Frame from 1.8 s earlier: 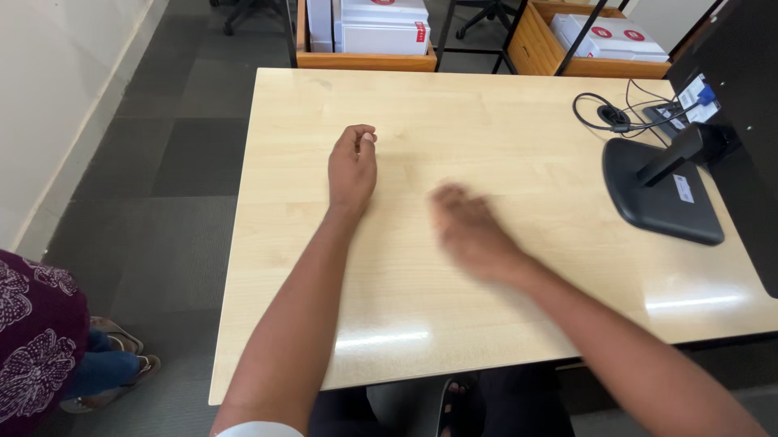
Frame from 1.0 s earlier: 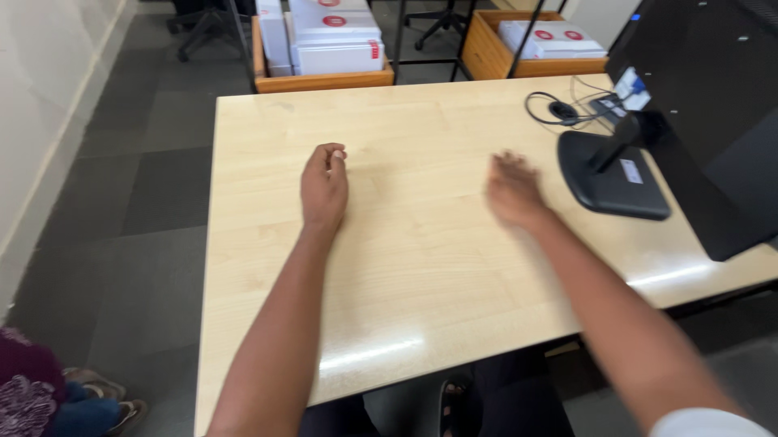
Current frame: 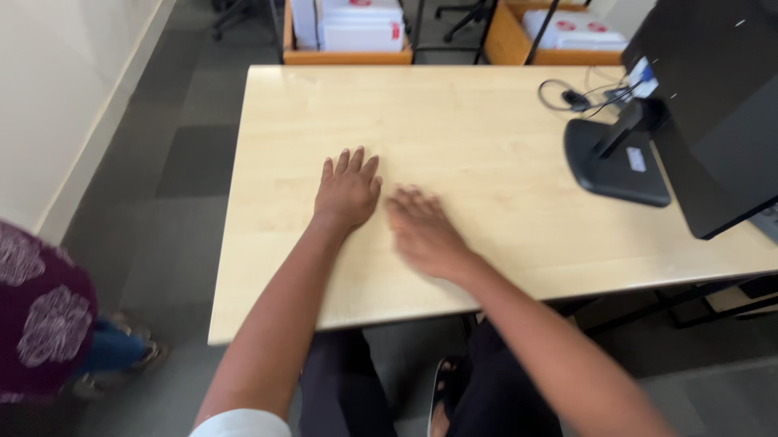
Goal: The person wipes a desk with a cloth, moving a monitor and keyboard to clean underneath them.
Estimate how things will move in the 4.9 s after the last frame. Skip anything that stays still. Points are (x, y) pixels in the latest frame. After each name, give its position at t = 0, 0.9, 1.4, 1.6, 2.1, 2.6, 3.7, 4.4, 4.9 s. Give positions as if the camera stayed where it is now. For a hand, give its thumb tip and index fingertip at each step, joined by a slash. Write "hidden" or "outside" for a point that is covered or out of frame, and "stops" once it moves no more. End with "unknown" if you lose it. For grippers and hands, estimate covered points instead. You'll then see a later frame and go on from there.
small orange cloth: (399, 214) hidden hidden (549, 287) (300, 324) (283, 354) (318, 203) (354, 180) (367, 152)
left hand: (379, 179)/(375, 155) (407, 229)/(394, 202) (515, 324)/(511, 309) (529, 320)/(526, 301) (468, 306)/(464, 286) (452, 312)/(448, 290) (337, 280)/(300, 251) (344, 282)/(306, 252) (347, 277)/(309, 247)
right hand: (401, 229)/(392, 196) (452, 208)/(458, 179) (477, 312)/(462, 290) (539, 303)/(545, 262) (284, 331)/(261, 303) (271, 372)/(250, 350) (317, 213)/(297, 191) (344, 181)/(344, 152) (381, 163)/(373, 158)

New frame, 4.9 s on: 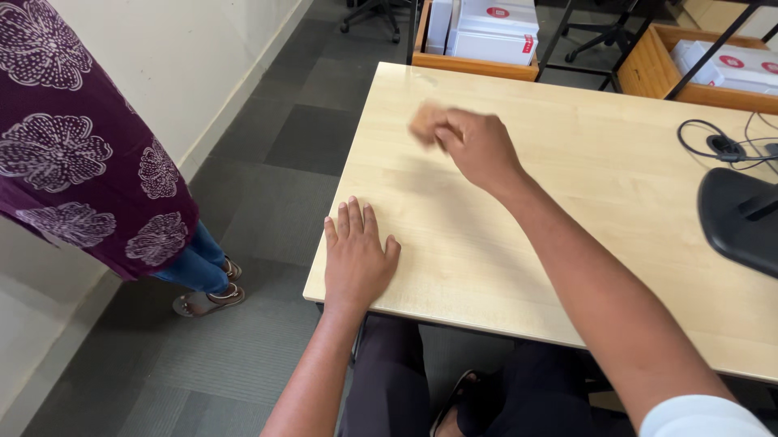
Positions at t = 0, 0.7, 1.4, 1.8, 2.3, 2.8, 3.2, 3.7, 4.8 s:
small orange cloth: (429, 124) (419, 158) (431, 189) (390, 143) (370, 90) (377, 83) (396, 56) (399, 58) (388, 67)
left hand: (390, 237)/(362, 204) (388, 235)/(359, 203) (386, 180)/(377, 156) (379, 162)/(373, 163) (385, 168)/(367, 154) (389, 165)/(368, 149) (390, 158)/(368, 140) (390, 162)/(372, 146) (391, 163)/(373, 148)
right hand: (441, 136)/(434, 131) (440, 134)/(440, 132) (412, 198)/(402, 171) (372, 144)/(365, 130) (361, 100)/(348, 104) (350, 91)/(354, 100) (363, 56)/(370, 61) (362, 64)/(359, 66) (373, 72)/(364, 65)

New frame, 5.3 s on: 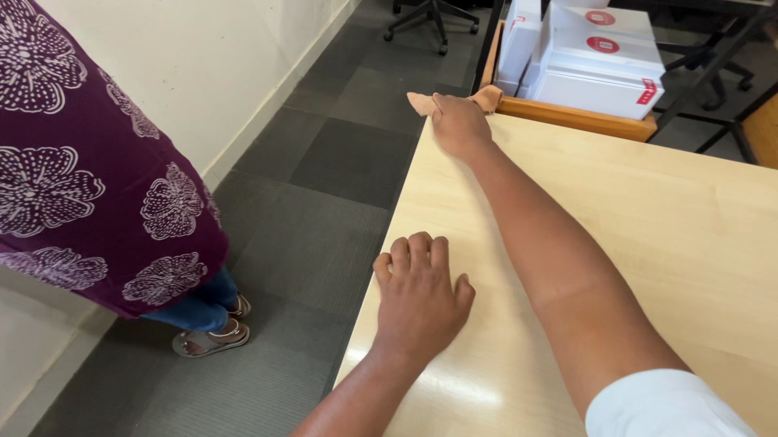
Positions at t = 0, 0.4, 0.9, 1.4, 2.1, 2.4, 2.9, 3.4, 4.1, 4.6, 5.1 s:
small orange cloth: (455, 103) (490, 116) (449, 102) (394, 184) (379, 243) (341, 335) (321, 341) (310, 338) (275, 376) (454, 410) outside
left hand: (462, 278)/(436, 245) (459, 277)/(434, 253) (460, 268)/(436, 240) (427, 265)/(428, 259) (464, 361)/(446, 320) (463, 329)/(439, 328) (418, 306)/(410, 287) (423, 294)/(393, 304) (474, 285)/(448, 230) (482, 290)/(457, 231) (485, 302)/(459, 245)
right hand: (435, 109)/(434, 98) (473, 129)/(471, 120) (420, 127)/(416, 120) (381, 196)/(373, 198) (358, 261)/(347, 266) (335, 379)/(315, 375) (362, 381)/(340, 355) (354, 367)/(340, 346) (302, 399)/(285, 349) outside/(424, 388) outside

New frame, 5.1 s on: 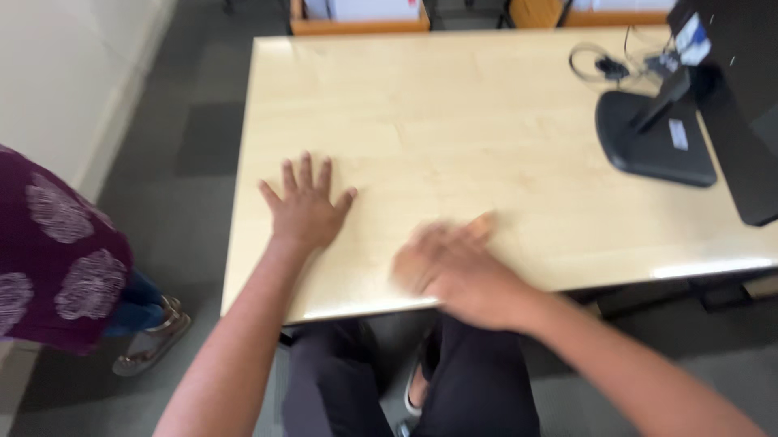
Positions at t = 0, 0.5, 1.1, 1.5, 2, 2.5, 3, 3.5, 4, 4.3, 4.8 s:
small orange cloth: (440, 251) (427, 229) (464, 202) (476, 151) (539, 138) (640, 207) (552, 183) (539, 168) (518, 160) (513, 159) (510, 159)
black computer monitor: (723, 97) (723, 97) (723, 97) (723, 97) (723, 97) (723, 97) (723, 97) (723, 97) outside (751, 23) outside
left hand: (353, 192)/(324, 157) (380, 167)/(355, 135) (395, 157)/(374, 131) (426, 170)/(425, 145) (428, 168)/(429, 144) (431, 167)/(433, 145) (440, 174)/(434, 146) (559, 175)/(547, 151) outside/(745, 77) (697, 108)/(666, 42) (529, 44)/(518, 5)
right hand: (429, 289)/(399, 270) (414, 259)/(403, 217) (445, 218)/(427, 187) (461, 163)/(451, 132) (521, 147)/(505, 122) (619, 214)/(611, 177) (539, 190)/(549, 178) (503, 186)/(513, 160) (508, 182)/(517, 153) (503, 183)/(513, 153) (498, 181)/(507, 151)

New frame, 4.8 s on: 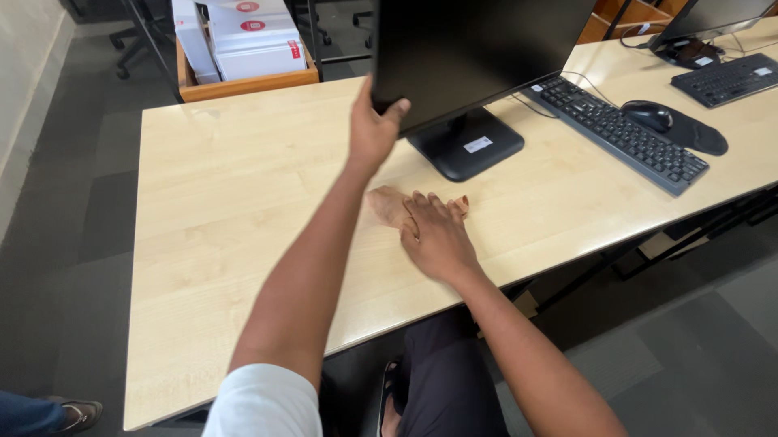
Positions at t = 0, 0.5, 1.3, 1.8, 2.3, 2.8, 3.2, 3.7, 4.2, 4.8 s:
small orange cloth: (413, 208) (405, 204) (339, 155) (294, 135) (291, 133) (398, 137) (306, 188) (356, 166) (369, 147) (400, 168)
black computer monitor: (468, 63) (371, 47) (292, 23) (251, 12) (260, 16) stops
left hand: (406, 103)/(390, 70) (268, 70)/(227, 28) (186, 69)/(128, 23) (139, 48)/(120, 36) (199, 107)/(147, 103) (257, 168)/(239, 145) (262, 180)/(260, 158) (312, 175)/(308, 146) (334, 158)/(331, 141) (427, 193)/(417, 163)
right hand: (405, 231)/(410, 200) (400, 227)/(404, 196) (329, 176)/(335, 147) (280, 156)/(291, 127) (280, 150)/(284, 122) (377, 147)/(383, 125) (297, 206)/(288, 176) (353, 182)/(342, 154) (363, 167)/(360, 139) (450, 176)/(463, 152)

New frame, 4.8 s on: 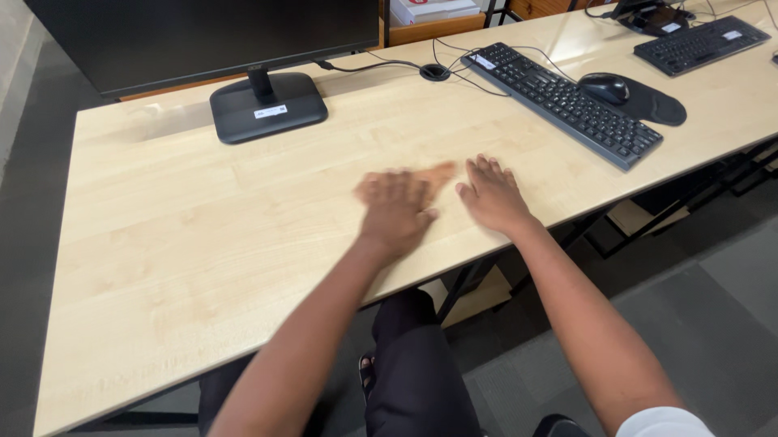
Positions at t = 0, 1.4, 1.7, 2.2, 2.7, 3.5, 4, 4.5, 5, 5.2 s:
small orange cloth: (407, 183) (415, 147) (375, 165) (426, 178) (396, 178) (390, 158) (448, 133) (455, 134) stops
black keyboard: (560, 103) (500, 100) (465, 81) (340, 132) (296, 95) stops
left hand: (439, 207)/(425, 175) (432, 159)/(423, 139) (399, 176)/(383, 154) (437, 200)/(436, 172) (407, 208)/(401, 183) (407, 177)/(402, 150) (456, 155)/(459, 130) (459, 152)/(466, 133) stops
right hand: (460, 185)/(471, 157) (493, 145)/(552, 131) (466, 115)/(469, 125) (267, 161)/(270, 170) (362, 159)/(365, 144) (461, 132)/(488, 112) (495, 108)/(527, 102) (500, 109)/(536, 105) (530, 126)/(537, 122) (532, 123)/(540, 123)

